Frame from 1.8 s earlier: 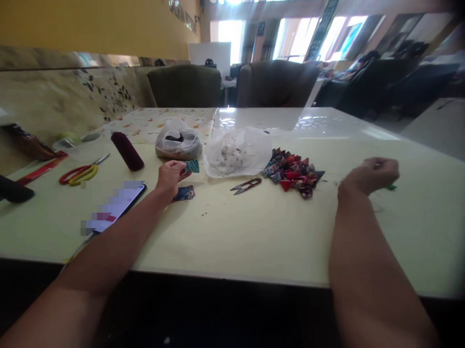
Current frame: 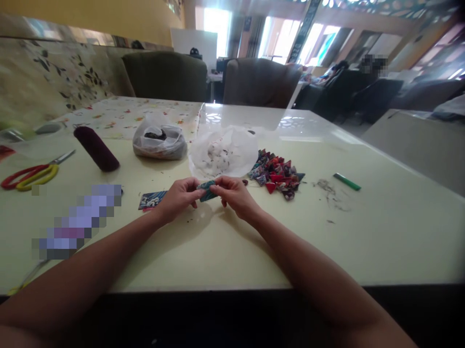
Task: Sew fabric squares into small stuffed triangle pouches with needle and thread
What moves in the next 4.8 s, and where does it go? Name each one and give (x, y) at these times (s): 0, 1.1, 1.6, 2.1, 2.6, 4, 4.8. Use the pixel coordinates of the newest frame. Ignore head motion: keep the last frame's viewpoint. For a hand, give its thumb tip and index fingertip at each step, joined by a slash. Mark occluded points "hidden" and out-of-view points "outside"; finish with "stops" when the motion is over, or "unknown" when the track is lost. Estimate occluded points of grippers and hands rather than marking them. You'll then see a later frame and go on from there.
teal patterned fabric piece: (207, 190) (202, 188) (204, 191) (203, 195) (211, 205) (155, 313) (189, 186)
sewing needle with dark thread: (214, 185) (216, 187) (225, 182) (235, 175) (233, 174) (177, 285) (200, 184)
left hand: (209, 191)/(204, 193) (203, 184)/(203, 187) (207, 190)/(208, 192) (206, 194)/(209, 192) (211, 206)/(218, 204) (158, 312)/(165, 291) (194, 179)/(192, 181)
right hand: (209, 187)/(213, 191) (218, 183)/(218, 191) (226, 182)/(225, 189) (236, 175)/(236, 177) (236, 173)/(233, 178) (181, 290)/(185, 287) (203, 184)/(202, 188)

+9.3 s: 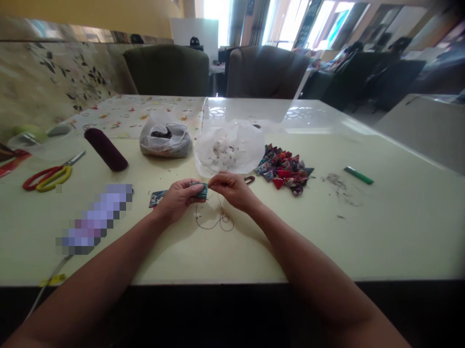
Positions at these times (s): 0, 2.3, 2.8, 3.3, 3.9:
teal patterned fabric piece: (201, 191) (166, 175) (152, 172) (194, 184) (197, 188)
sewing needle with dark thread: (208, 185) (328, 154) (350, 163) (216, 174) (213, 178)
left hand: (205, 185)/(204, 187) (168, 169)/(164, 169) (153, 164)/(147, 165) (198, 179)/(194, 178) (202, 184)/(198, 184)
right hand: (210, 186)/(208, 189) (321, 158)/(321, 154) (346, 167)/(350, 163) (213, 176)/(217, 175) (213, 179)/(216, 185)

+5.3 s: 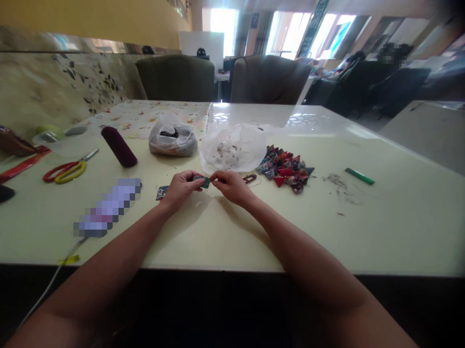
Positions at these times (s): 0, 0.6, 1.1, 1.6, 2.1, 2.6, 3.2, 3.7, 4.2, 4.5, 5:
teal patterned fabric piece: (204, 182) (205, 182) (206, 184) (206, 186) (207, 187) (207, 189) (188, 175) (173, 170) (184, 170) (206, 181) (206, 183)
sewing needle with dark thread: (209, 178) (209, 178) (210, 179) (211, 179) (207, 180) (204, 180) (304, 140) (267, 154) (231, 168) (211, 176) (217, 170)
left hand: (208, 180)/(205, 179) (208, 180)/(205, 180) (209, 180)/(207, 180) (208, 181)/(207, 181) (212, 182)/(210, 183) (215, 190)/(211, 191) (190, 171)/(188, 171) (173, 163)/(170, 164) (184, 163)/(182, 163) (208, 178)/(204, 178) (208, 179)/(204, 179)
right hand: (214, 182)/(210, 184) (214, 182)/(211, 184) (214, 181)/(211, 183) (214, 181)/(212, 183) (209, 182)/(209, 181) (207, 186)/(206, 190) (297, 136)/(302, 139) unknown

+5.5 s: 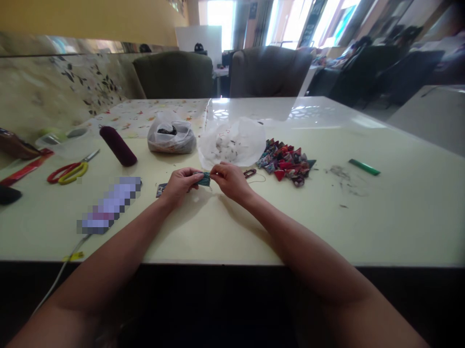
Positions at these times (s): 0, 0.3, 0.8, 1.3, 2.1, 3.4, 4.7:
teal patterned fabric piece: (204, 179) (204, 179) (204, 180) (205, 180) (205, 181) (205, 183) (192, 171)
sewing needle with dark thread: (209, 173) (209, 173) (209, 175) (209, 174) (208, 174) (205, 176) (280, 134)
left hand: (206, 174)/(202, 176) (206, 175)/(203, 176) (206, 176)/(204, 177) (208, 177)/(203, 179) (206, 176)/(203, 177) (208, 178)/(206, 179) (192, 167)/(189, 169)
right hand: (211, 176)/(211, 180) (211, 176)/(210, 180) (212, 177)/(209, 181) (213, 177)/(212, 181) (210, 177)/(210, 178) (208, 178)/(207, 178) (280, 125)/(279, 136)

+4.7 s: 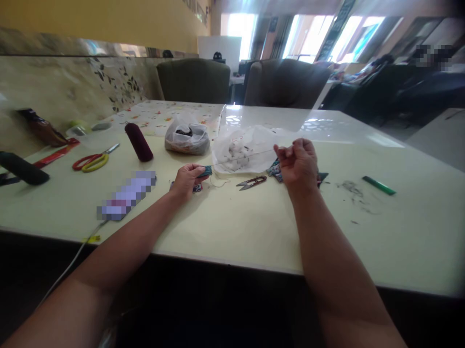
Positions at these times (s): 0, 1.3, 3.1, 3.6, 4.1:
teal patterned fabric piece: (206, 171) (204, 169) (258, 239) (256, 239) (259, 229)
sewing needle with dark thread: (296, 144) (283, 153) (270, 236) (268, 235) (271, 229)
right hand: (297, 135)/(294, 145) (283, 156)/(279, 159) (268, 239)/(270, 245) (266, 239)/(268, 243) (265, 222)/(270, 235)

